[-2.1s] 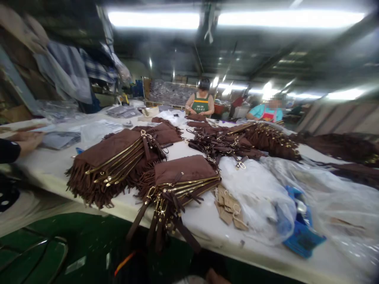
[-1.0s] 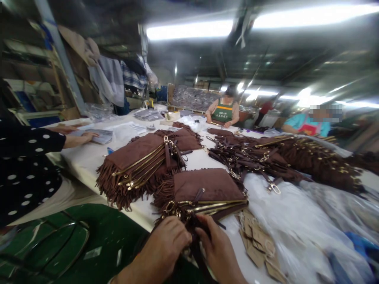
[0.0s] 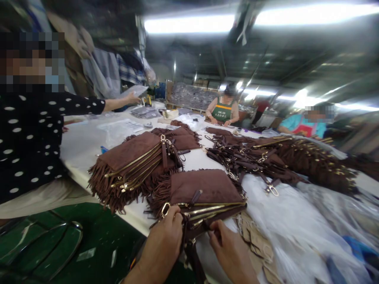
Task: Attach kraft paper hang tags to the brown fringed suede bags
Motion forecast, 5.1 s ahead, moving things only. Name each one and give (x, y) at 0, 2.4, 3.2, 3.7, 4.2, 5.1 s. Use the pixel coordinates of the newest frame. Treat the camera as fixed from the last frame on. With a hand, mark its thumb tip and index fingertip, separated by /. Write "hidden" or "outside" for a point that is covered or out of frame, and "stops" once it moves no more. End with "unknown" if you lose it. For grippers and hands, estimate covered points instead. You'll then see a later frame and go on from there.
left hand: (174, 227)/(184, 220) (193, 214)/(203, 199) (194, 231)/(199, 220) unknown
right hand: (213, 232)/(210, 232) (196, 232)/(193, 221) (189, 250)/(189, 239) (205, 263)/(209, 267) (264, 245)/(264, 233) (276, 227)/(266, 224)

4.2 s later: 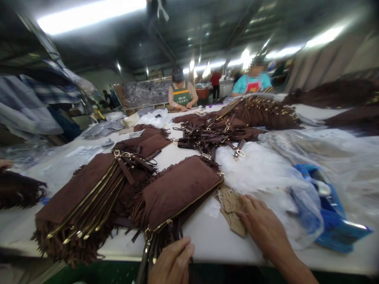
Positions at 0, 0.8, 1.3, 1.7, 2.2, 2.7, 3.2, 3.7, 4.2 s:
kraft paper hang tag with string: hidden (233, 198) (225, 202) (247, 200) (237, 223) (222, 226) (208, 228) hidden hidden
left hand: (184, 254)/(193, 244) (205, 222)/(207, 213) (219, 200)/(219, 208) (220, 210)/(220, 205) (234, 217)/(238, 209) (215, 275)/(217, 236) (179, 246)/(193, 252) (173, 266)/(192, 273) (146, 235)/(150, 234)
right hand: (242, 210)/(241, 198) (239, 194)/(234, 194) (237, 207)/(232, 203) (258, 187)/(257, 196) (235, 210)/(235, 216) (205, 240)/(211, 249) (197, 212)/(198, 211) unknown

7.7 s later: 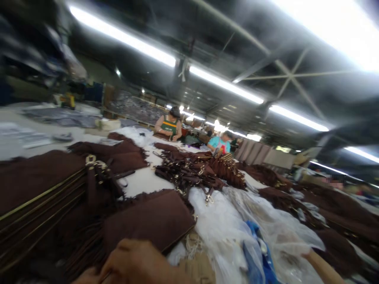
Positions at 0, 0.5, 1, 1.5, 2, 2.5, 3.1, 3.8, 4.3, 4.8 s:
right hand: (122, 274)/(120, 269) (116, 265)/(111, 279) (113, 268)/(112, 280) (99, 257)/(100, 267) (113, 259)/(116, 269) (108, 267)/(106, 280) (115, 267)/(104, 282) (110, 270)/outside (111, 269)/(102, 282) outside

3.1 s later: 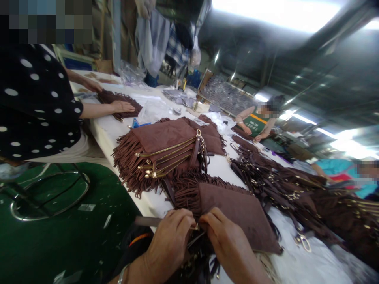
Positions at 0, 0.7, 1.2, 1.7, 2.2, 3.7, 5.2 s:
left hand: (187, 226)/(196, 227) (191, 220)/(190, 230) (198, 227)/(198, 232) (183, 223)/(180, 228) (174, 223)/(174, 227) (177, 228)/(182, 216) (182, 243)/(177, 253)
right hand: (209, 225)/(200, 228) (204, 224)/(198, 229) (206, 224)/(198, 226) (193, 246)/(181, 237) (186, 246)/(175, 233) (191, 234)/(187, 240) (183, 244)/(180, 251)

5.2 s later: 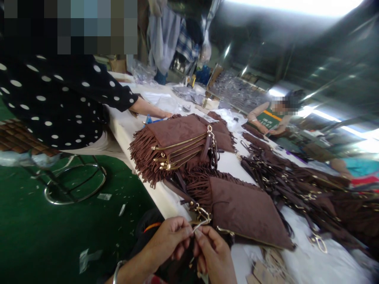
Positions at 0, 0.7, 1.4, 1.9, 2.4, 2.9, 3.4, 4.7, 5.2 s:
kraft paper hang tag with string: (196, 224) (199, 222) (197, 220) (195, 219) (201, 222) (200, 225) (207, 233) hidden hidden
left hand: (196, 228)/(190, 237) (187, 217)/(187, 224) (192, 218)/(196, 222) (198, 222)/(200, 227) (201, 218)/(199, 224) (204, 241)/(204, 221) (211, 248)/(212, 226) (202, 236)/(199, 224) (192, 227)/(197, 220)
right hand: (197, 229)/(193, 236) (197, 235)/(195, 243) (207, 232)/(205, 234) (209, 234)/(207, 237) (205, 235)/(201, 245) (204, 236)/(201, 244) (209, 237)/(205, 238) (208, 229)/(201, 229) (206, 227)/(199, 228)

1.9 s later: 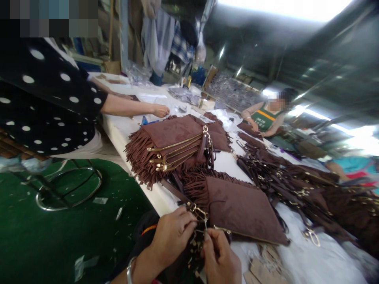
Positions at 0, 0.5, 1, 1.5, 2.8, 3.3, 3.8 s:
kraft paper hang tag with string: (192, 219) (198, 222) (197, 225) (204, 233) hidden hidden hidden
left hand: (195, 222)/(197, 227) (197, 218)/(196, 224) (201, 240)/(200, 221) (207, 247)/(208, 225) (199, 235)/(196, 224) (189, 227)/(194, 220) (181, 212)/(182, 216)
right hand: (206, 233)/(205, 236) (202, 235)/(198, 245) (201, 236)/(198, 244) (206, 236)/(202, 238) (205, 228)/(198, 229) stops

